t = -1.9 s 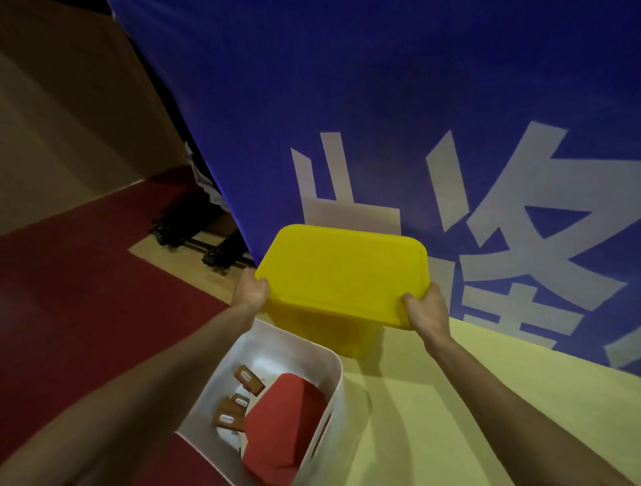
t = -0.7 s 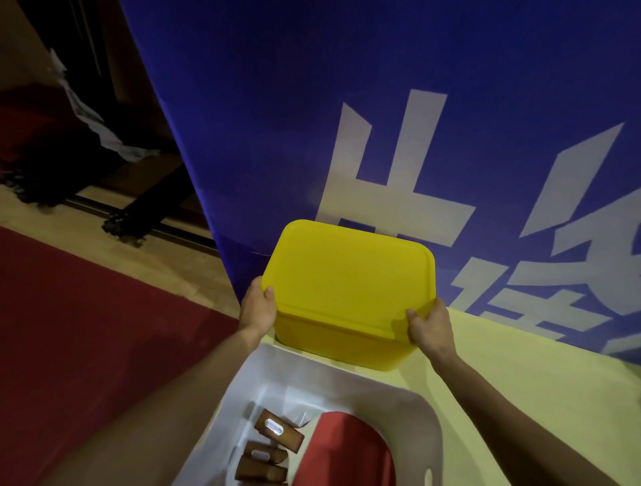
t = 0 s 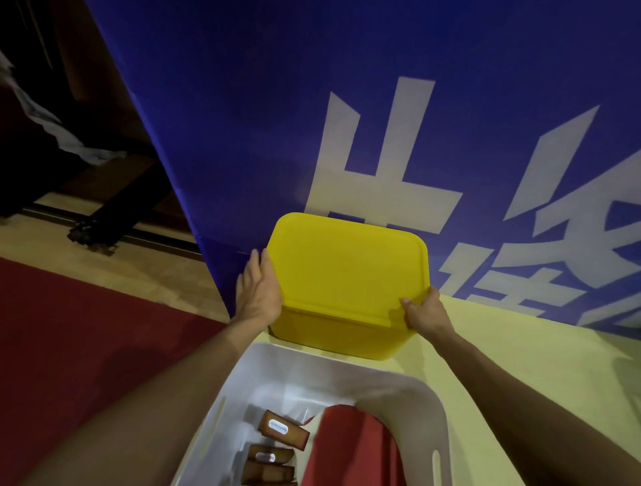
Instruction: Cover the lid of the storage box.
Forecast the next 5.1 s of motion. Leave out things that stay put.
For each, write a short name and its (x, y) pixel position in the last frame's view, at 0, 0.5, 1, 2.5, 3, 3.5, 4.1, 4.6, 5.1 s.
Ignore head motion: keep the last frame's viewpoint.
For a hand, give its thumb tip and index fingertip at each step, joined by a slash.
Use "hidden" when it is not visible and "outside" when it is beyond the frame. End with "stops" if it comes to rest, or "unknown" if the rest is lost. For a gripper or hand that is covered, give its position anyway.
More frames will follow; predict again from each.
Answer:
yellow lid: (348, 269) (340, 257) stops
white lid: hidden outside outside outside outside outside outside outside (462, 384)
left hand: (272, 281)/(262, 249) (422, 296)/(429, 281) outside outside outside outside outside outside outside/(396, 478)
right hand: (402, 296)/(424, 288) (508, 322)/(494, 307) outside outside outside outside outside outside (603, 401)/(588, 394)

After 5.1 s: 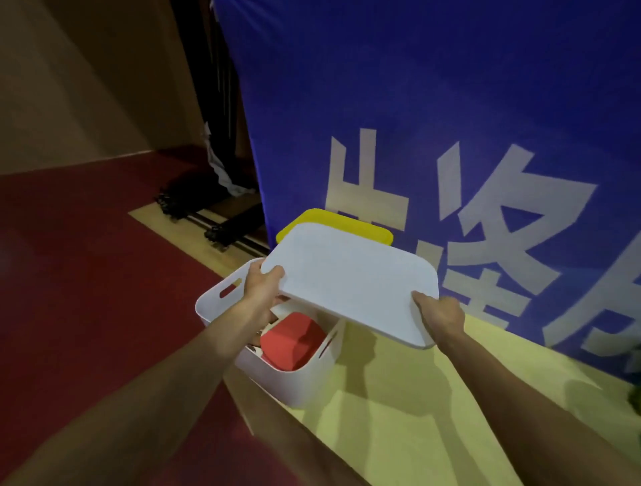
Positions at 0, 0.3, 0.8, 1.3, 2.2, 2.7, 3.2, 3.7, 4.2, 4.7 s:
white lid: (351, 283) (334, 277) (298, 288) (277, 308) (281, 313) (279, 309) (279, 309) (279, 309) hidden hidden
left hand: (281, 270)/(274, 261) (267, 262)/(254, 261) (231, 264)/(234, 266) (212, 283)/(216, 285) (216, 290)/(215, 287) (246, 308)/(260, 294) (405, 349)/(419, 351) outside outside outside
right hand: (415, 292)/(428, 307) (389, 280)/(408, 289) (342, 303)/(368, 303) (309, 323)/(333, 327) (308, 332)/(334, 333) (317, 343)/(336, 337) (490, 412)/(488, 395) outside outside outside

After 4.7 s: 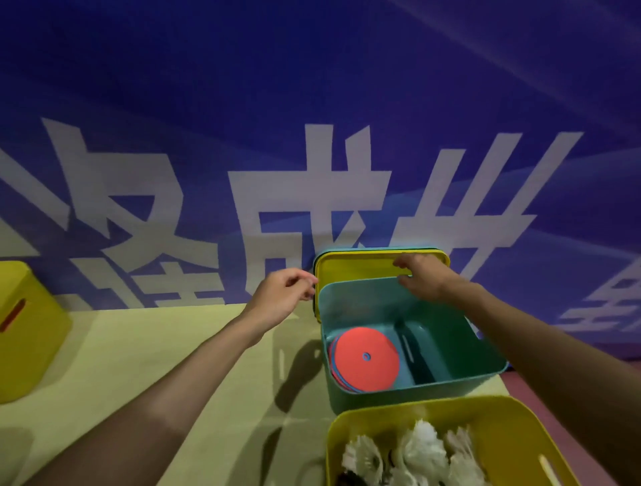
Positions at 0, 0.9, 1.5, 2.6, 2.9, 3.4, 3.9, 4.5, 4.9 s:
teal lid: (379, 250) (381, 255) (402, 239) (373, 294) (414, 311) (410, 328) (409, 327) (416, 328) (417, 330)
left hand: (308, 278)/(321, 282) (334, 278)/(348, 274) (340, 251)/(345, 242) (303, 333)/(285, 305) (344, 335)/(328, 322) (344, 356)/(329, 353) (343, 349)/(330, 344) (364, 326)/(357, 305) (357, 294)/(357, 284)
right hand: (402, 275)/(396, 261) (384, 253)/(385, 253) (402, 222)/(400, 221) (453, 300)/(472, 280) (478, 309)/(494, 312) (471, 324)/(483, 318) (470, 326)/(481, 322) (456, 305)/(453, 278) (409, 258)/(405, 247)

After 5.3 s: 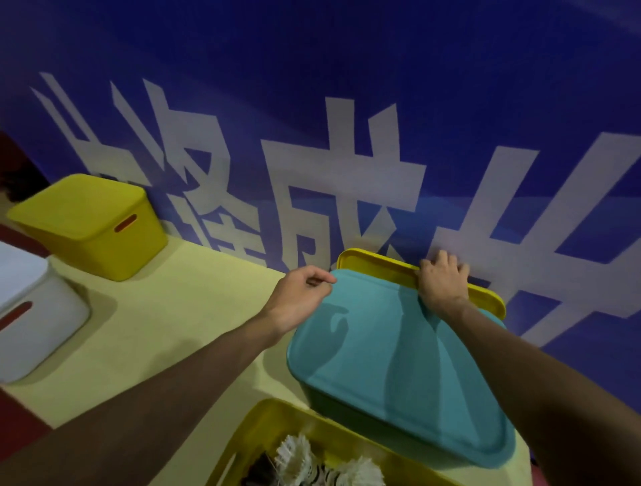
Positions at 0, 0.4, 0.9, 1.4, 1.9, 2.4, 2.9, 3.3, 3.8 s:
yellow lid: (413, 278) (418, 282) (206, 444) hidden hidden outside outside outside outside
left hand: (331, 281)/(338, 277) (317, 277)/(323, 273) (216, 288)/(238, 287) (107, 471)/(127, 454) outside outside outside outside outside
right hand: (424, 269)/(427, 266) (426, 259)/(425, 260) (393, 294)/(382, 285) outside outside outside outside outside outside

